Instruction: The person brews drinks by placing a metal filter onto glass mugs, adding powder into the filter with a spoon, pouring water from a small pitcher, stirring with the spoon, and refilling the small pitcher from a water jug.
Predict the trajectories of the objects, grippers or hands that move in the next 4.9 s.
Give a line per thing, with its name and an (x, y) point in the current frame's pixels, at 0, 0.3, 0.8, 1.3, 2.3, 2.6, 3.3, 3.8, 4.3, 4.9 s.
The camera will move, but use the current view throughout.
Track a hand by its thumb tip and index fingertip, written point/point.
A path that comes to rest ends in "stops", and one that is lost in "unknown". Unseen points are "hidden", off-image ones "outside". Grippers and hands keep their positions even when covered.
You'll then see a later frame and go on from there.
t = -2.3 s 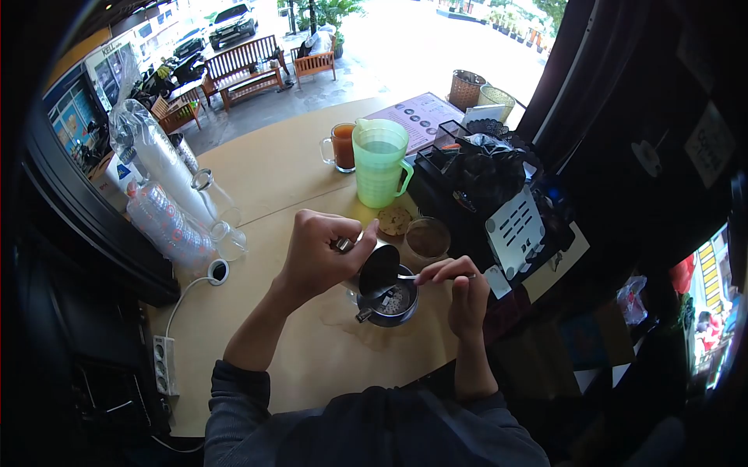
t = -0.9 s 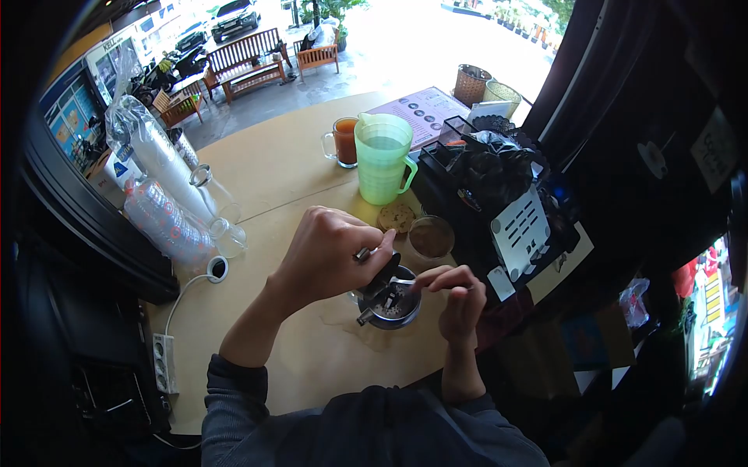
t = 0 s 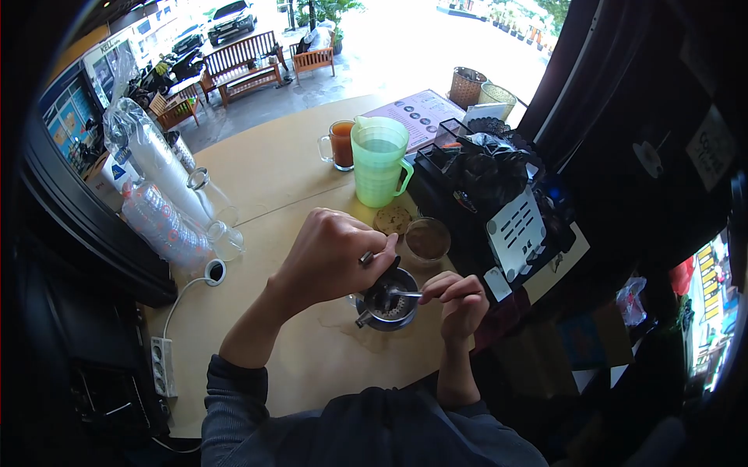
small steel pitcher: (378, 269) (377, 269) (381, 270) (381, 268) (376, 267) (377, 269) (371, 269) (357, 241) (361, 235) (331, 264)
metal spoon: (408, 294) (408, 297) (409, 296) (410, 296) (402, 304) (406, 306) (401, 295) (399, 297) (407, 301) (400, 307)
left hand: (391, 241)/(372, 259) (392, 241)/(371, 258) (394, 245)/(372, 260) (409, 255)/(378, 272) (406, 249)/(378, 268) (406, 254)/(379, 271) (399, 255)/(369, 272) (403, 257)/(374, 275) (417, 275)/(384, 288) (309, 226)/(296, 258)
right hand: (478, 301)/(441, 294) (473, 300)/(439, 295) (479, 300)/(441, 297) (450, 331)/(431, 309) (408, 329)/(419, 315) (410, 325)/(419, 311) (428, 333)/(419, 310) (421, 340)/(413, 314) (450, 325)/(426, 305) (453, 332)/(421, 317)

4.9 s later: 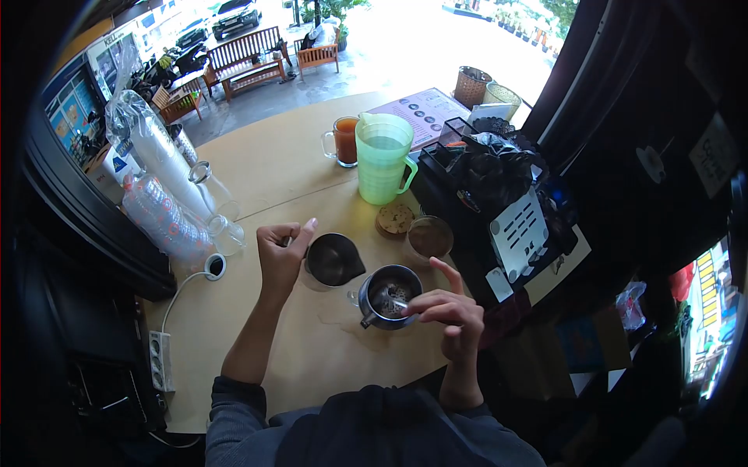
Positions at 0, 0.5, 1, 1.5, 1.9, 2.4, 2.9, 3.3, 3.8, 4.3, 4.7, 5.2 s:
small steel pitcher: (333, 260) (331, 269) (333, 248) (332, 246) (309, 216) (310, 175) (295, 185) (278, 211) (280, 235) (281, 239) (282, 239) (287, 243)
metal spoon: (402, 306) (425, 290) (432, 299) stops
green plastic water jug: (383, 158) (383, 158) (383, 158) (374, 160) (360, 166) (361, 161) (336, 159) (311, 169) (299, 189) (299, 193) stops
left hand: (312, 222)/(298, 254) (316, 241)/(317, 253) (316, 222)/(314, 240) (312, 221)/(308, 240) (285, 200)/(287, 214) (285, 158)/(285, 172) (270, 170)/(270, 186) (254, 196)/(256, 210) (259, 219)/(259, 234) (262, 223)/(267, 234) (264, 222)/(269, 232) (270, 223)/(275, 235)
right hand: (456, 332)/(423, 316) (461, 290)/(439, 288) (417, 166)/(431, 159) (409, 152)/(396, 157) (401, 143)/(386, 156) (399, 138)/(392, 153) (371, 135)/(370, 154) (333, 145)/(339, 154) (314, 163)/(322, 165) (310, 166)/(320, 167) (309, 166)/(332, 167) (310, 167)/(336, 165)

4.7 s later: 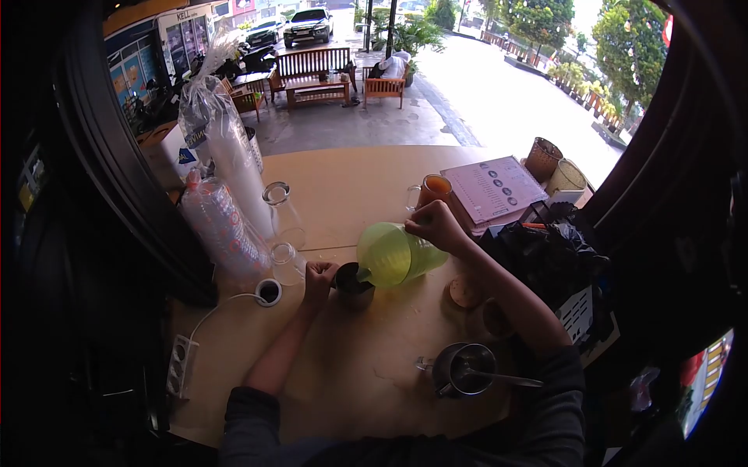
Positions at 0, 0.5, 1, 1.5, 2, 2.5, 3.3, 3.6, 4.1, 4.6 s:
small steel pitcher: (353, 286) (357, 291) (357, 291) (357, 291) (357, 292) (356, 292) (358, 291) (357, 292) (357, 292) (368, 293)
green plastic water jug: (399, 253) (402, 257) (401, 258) (402, 260) (402, 261) (402, 262) (419, 243) (449, 233) (460, 235) (460, 235)
left hand: (338, 264)/(341, 276) (344, 267)/(346, 281) (342, 267)/(344, 282) (343, 267)/(346, 281) (343, 267)/(344, 282) (343, 268)/(343, 282) (341, 267)/(342, 281) (341, 266)/(342, 279) (342, 265)/(343, 276) (354, 265)/(353, 278)
right hand: (404, 223)/(425, 229) (405, 225)/(430, 229) (404, 227)/(426, 232) (402, 229)/(414, 233) (401, 231)/(408, 231) (401, 231)/(408, 232) (438, 211)/(437, 224) (474, 204)/(465, 208) (503, 214)/(504, 205) (556, 289)/(545, 283)

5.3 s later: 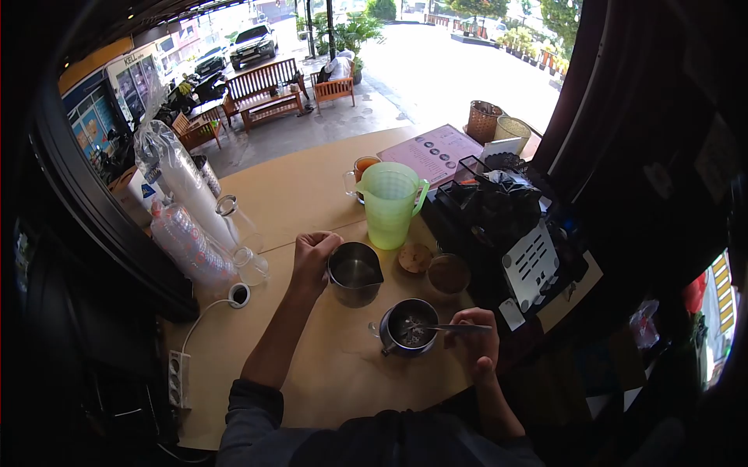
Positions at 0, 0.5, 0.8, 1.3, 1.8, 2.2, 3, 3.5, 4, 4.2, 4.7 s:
small steel pitcher: (354, 273) (382, 274) (388, 278) (375, 275) (347, 288) (341, 297) (346, 299) stops
metal spoon: (449, 328) (444, 332) (446, 327) (446, 326) (433, 330) (424, 323) (433, 331) (441, 330) (484, 296) (470, 272) (478, 267)
left hand: (338, 237)/(341, 245) (370, 232)/(370, 245) (376, 231)/(373, 249) (362, 233)/(362, 249) (333, 257)/(331, 269) (330, 269)/(326, 282) (335, 273)/(332, 285) (333, 273)/(337, 284) (332, 272)/(331, 287) stops
right hand: (483, 363)/(466, 312) (477, 333)/(463, 337) (492, 330)/(474, 335) (485, 333)/(471, 334) (469, 334)/(460, 331) (453, 334)/(447, 331) (450, 358)/(448, 341) (497, 373)/(476, 347) (524, 303)/(512, 300) (486, 257)/(480, 264) (501, 245)/(492, 256)

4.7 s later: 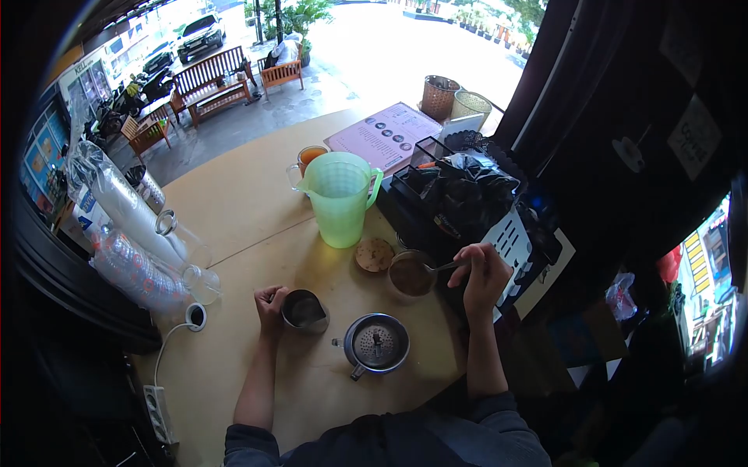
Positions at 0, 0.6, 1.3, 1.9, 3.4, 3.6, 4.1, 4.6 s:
small steel pitcher: (305, 312) (305, 311) (304, 311) (305, 311) (306, 310) (309, 310) (316, 306) (329, 305)
metal spoon: (445, 266) (438, 270) (435, 269) (437, 284) (404, 349) (403, 346) (406, 342) (406, 341)
left hand: (285, 287)/(283, 302) (284, 286)/(283, 302) (284, 286)/(284, 302) (285, 286)/(284, 302) (289, 283)/(287, 296) (291, 282)/(289, 296) (297, 270)/(298, 282) (311, 261)/(299, 288)
right hand: (471, 244)/(462, 256) (457, 242)/(451, 256) (443, 251)/(442, 258) (474, 306)/(459, 296) (457, 377)/(440, 350) (452, 375)/(437, 349) (467, 360)/(441, 342) (468, 355)/(441, 340)

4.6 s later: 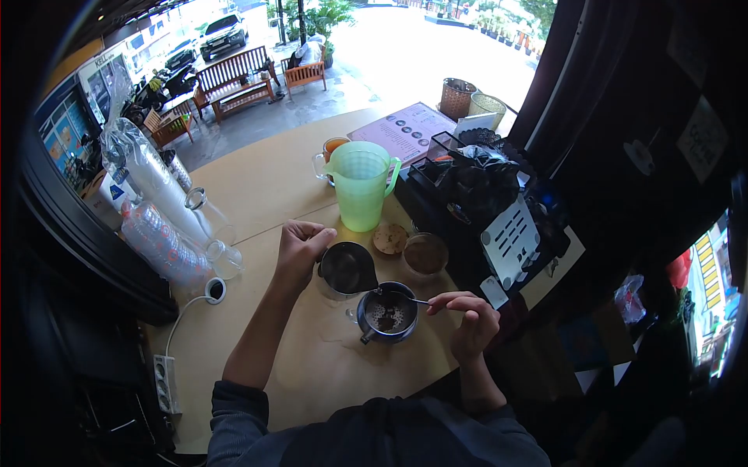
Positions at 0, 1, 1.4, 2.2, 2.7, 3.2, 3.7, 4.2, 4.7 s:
small steel pitcher: (346, 272) (347, 277) (331, 277) (317, 286) (318, 280) stops
metal spoon: (415, 300) (403, 308) (428, 309) (401, 308) (407, 302) (404, 299) (407, 294) (399, 294) (398, 293)
left hand: (333, 229)/(321, 252) (336, 236)/(316, 259) (319, 242)/(317, 256) (306, 258)/(302, 270) (361, 319)/(344, 259) (393, 338)/(385, 277) stops
right hand: (471, 313)/(447, 303) (475, 309)/(437, 308) (518, 312)/(473, 307) (458, 318)/(429, 311) (468, 297)/(437, 298) (472, 296)/(436, 298) (437, 355)/(432, 318) (444, 335)/(427, 307) (453, 321)/(426, 306)

